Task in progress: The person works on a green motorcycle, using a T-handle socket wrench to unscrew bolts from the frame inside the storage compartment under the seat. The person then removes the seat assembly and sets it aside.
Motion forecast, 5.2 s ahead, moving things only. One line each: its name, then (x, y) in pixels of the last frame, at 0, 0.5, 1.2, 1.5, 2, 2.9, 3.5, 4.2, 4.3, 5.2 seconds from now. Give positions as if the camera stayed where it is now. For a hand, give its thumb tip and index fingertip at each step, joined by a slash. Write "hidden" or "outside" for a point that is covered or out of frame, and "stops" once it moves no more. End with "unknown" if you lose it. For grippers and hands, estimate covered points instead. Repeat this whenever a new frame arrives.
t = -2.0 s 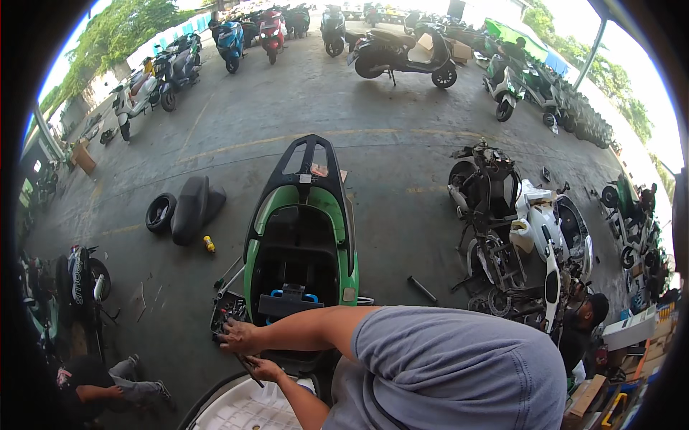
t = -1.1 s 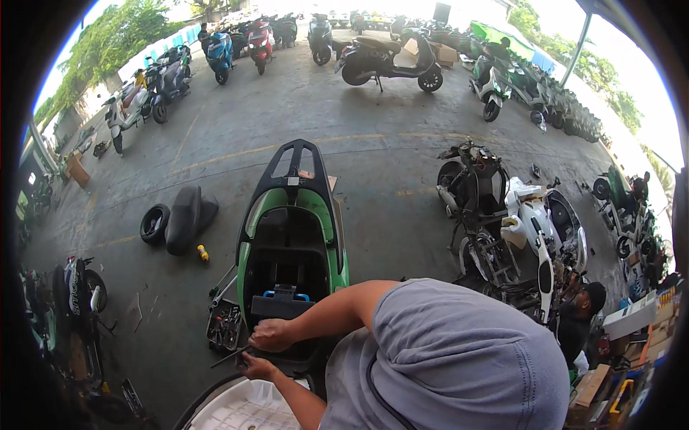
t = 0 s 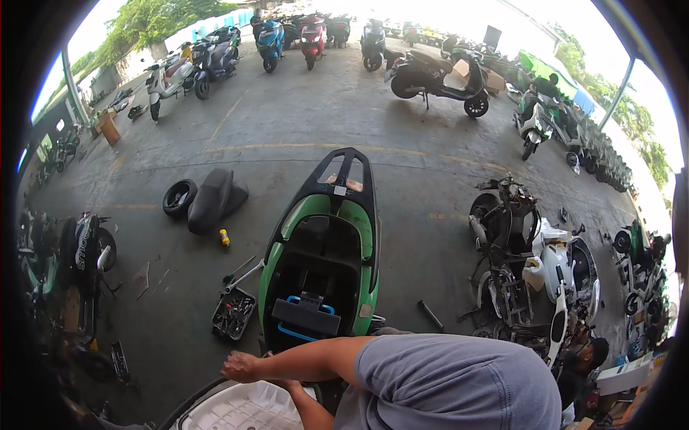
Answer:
black T-handle socket wrench: (264, 358) (245, 363) (250, 364) (258, 382) (260, 380) (251, 378) (247, 362) hidden hidden hidden
left hand: (274, 356)/(273, 357) (260, 355)/(259, 355) (254, 360)/(251, 357) (258, 368)/(255, 366) (265, 360)/(260, 360) (257, 360)/(253, 359) (223, 374)/(229, 366) (285, 333)/(278, 340) (284, 332)/(278, 341) (230, 327)/(238, 331)
right hand: (236, 365)/(238, 363) (270, 368)/(266, 363) (273, 376)/(266, 369) (244, 366)/(242, 363) (245, 363)/(252, 361) (245, 360)/(240, 355) (260, 355)/(262, 347) (224, 358)/(225, 356) (230, 361)/(232, 360) (281, 371)/(282, 367)

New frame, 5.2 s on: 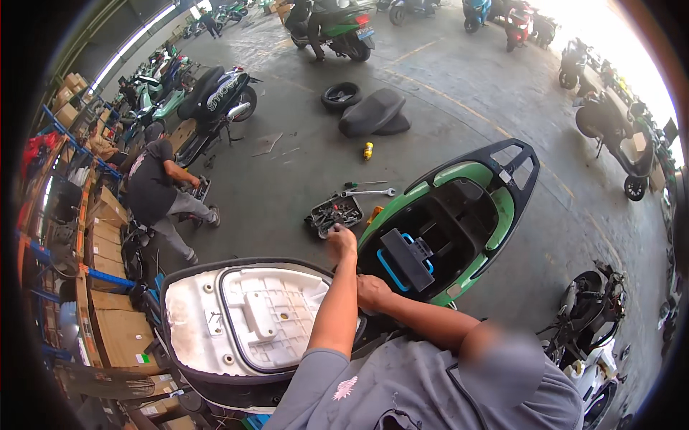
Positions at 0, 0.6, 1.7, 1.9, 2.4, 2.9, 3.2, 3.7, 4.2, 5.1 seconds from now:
black T-handle socket wrench: hidden hidden (336, 266) (328, 260) (350, 262) (358, 262) (451, 210) (527, 282) (527, 323) (529, 328)
black motorcycle seat with white underside: (252, 320) (252, 320) (252, 320) (252, 320) (252, 320) (252, 320) (260, 328) (307, 301) (405, 237) (436, 234)
left hand: (334, 225)/(338, 233) (381, 282)/(382, 262) (386, 257)/(380, 256) (391, 263)/(388, 262) (378, 344)/(376, 339) (242, 385)/(225, 394) (204, 380)/(203, 373) (283, 353)/(212, 370) (489, 210)/(484, 182) (469, 188)/(458, 180)
right hand: (350, 289)/(352, 286) (329, 255)/(321, 254) (340, 261)/(338, 249) (327, 268)/(335, 261) (327, 247)/(336, 255) (343, 231)/(344, 247) (443, 179)/(451, 201) (523, 285)/(532, 291) (522, 320)/(526, 328) (529, 325)/(525, 337)

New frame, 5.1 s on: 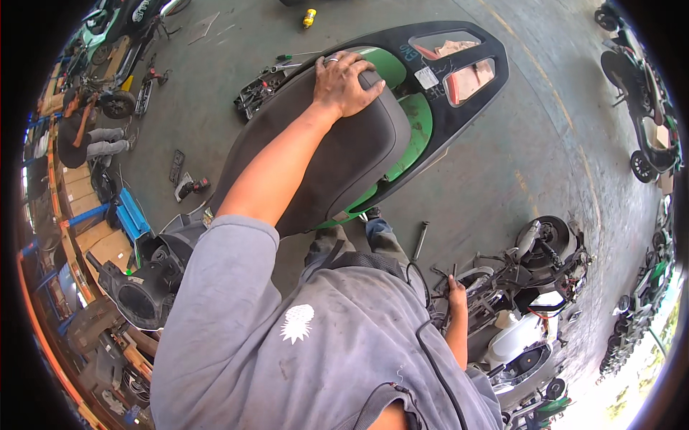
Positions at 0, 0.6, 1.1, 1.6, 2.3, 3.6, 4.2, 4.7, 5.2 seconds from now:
black T-handle socket wrench: (451, 276) (443, 281) (443, 256) (250, 303) (314, 336) (292, 331) (286, 320) hidden hidden
black motorcycle seat with white underside: (321, 145) (321, 145) (299, 158) (208, 227) (299, 159) (304, 156) (285, 159) (155, 217) (154, 185)
left hand: (380, 86)/(369, 70) (407, 104)/(387, 82) (387, 116)/(387, 95) (264, 303)/(263, 313) (322, 337)/(323, 341) (302, 331)/(304, 336) (291, 321)/(290, 328) (267, 316)/(268, 324) (249, 301)/(256, 309)
right hand: (451, 274)/(445, 283) (441, 279)/(438, 289) (440, 253)/(444, 271) (212, 213)/(248, 195) (362, 72)/(406, 65) (383, 81)/(418, 78) (362, 87)/(399, 68) (129, 307)/(105, 259) (162, 273)/(133, 223)

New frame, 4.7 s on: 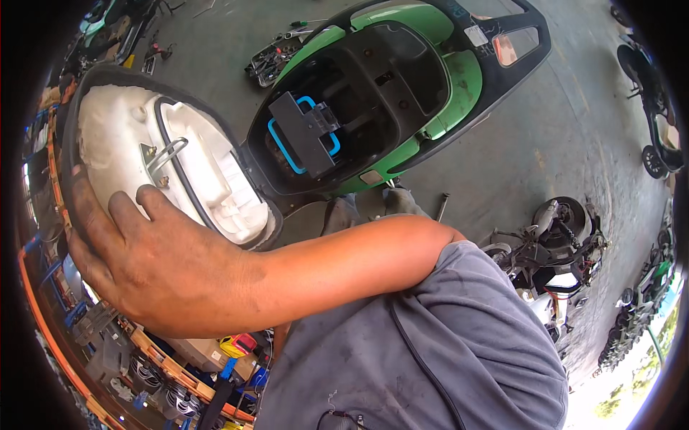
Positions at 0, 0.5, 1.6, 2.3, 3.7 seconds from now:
black motorcycle seat with white underside: (162, 167) (164, 115) (329, 110) (322, 120) (126, 222)
left hand: (286, 291)/(286, 299) (268, 274)/(275, 283) (260, 255)/(265, 267) (275, 269)/(283, 277) (179, 208)/(172, 205)
right hand: (124, 288)/(91, 223) (169, 233)/(130, 159) (424, 72)/(454, 54) (424, 19)/(425, 7) (93, 333)/(66, 264)

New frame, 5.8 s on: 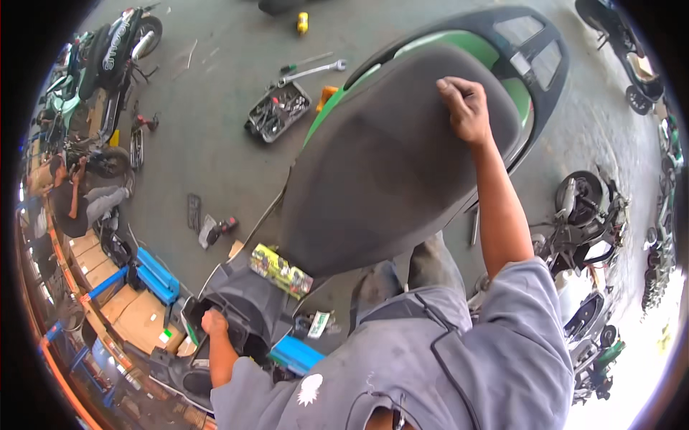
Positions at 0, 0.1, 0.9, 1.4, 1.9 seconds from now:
black T-handle socket wrench: (219, 310) (221, 309) (225, 289) hidden hidden
black motorcycle seat with white underside: (393, 161) (390, 163) (407, 245) (318, 359) (237, 399)
left hand: (215, 319)/(214, 318) (218, 319)/(217, 318) (217, 304)/(214, 304) (379, 414)/(339, 428) outside
right hand: (448, 85)/(459, 103) (458, 72)/(470, 73) (425, 260)/(465, 111) outside outside

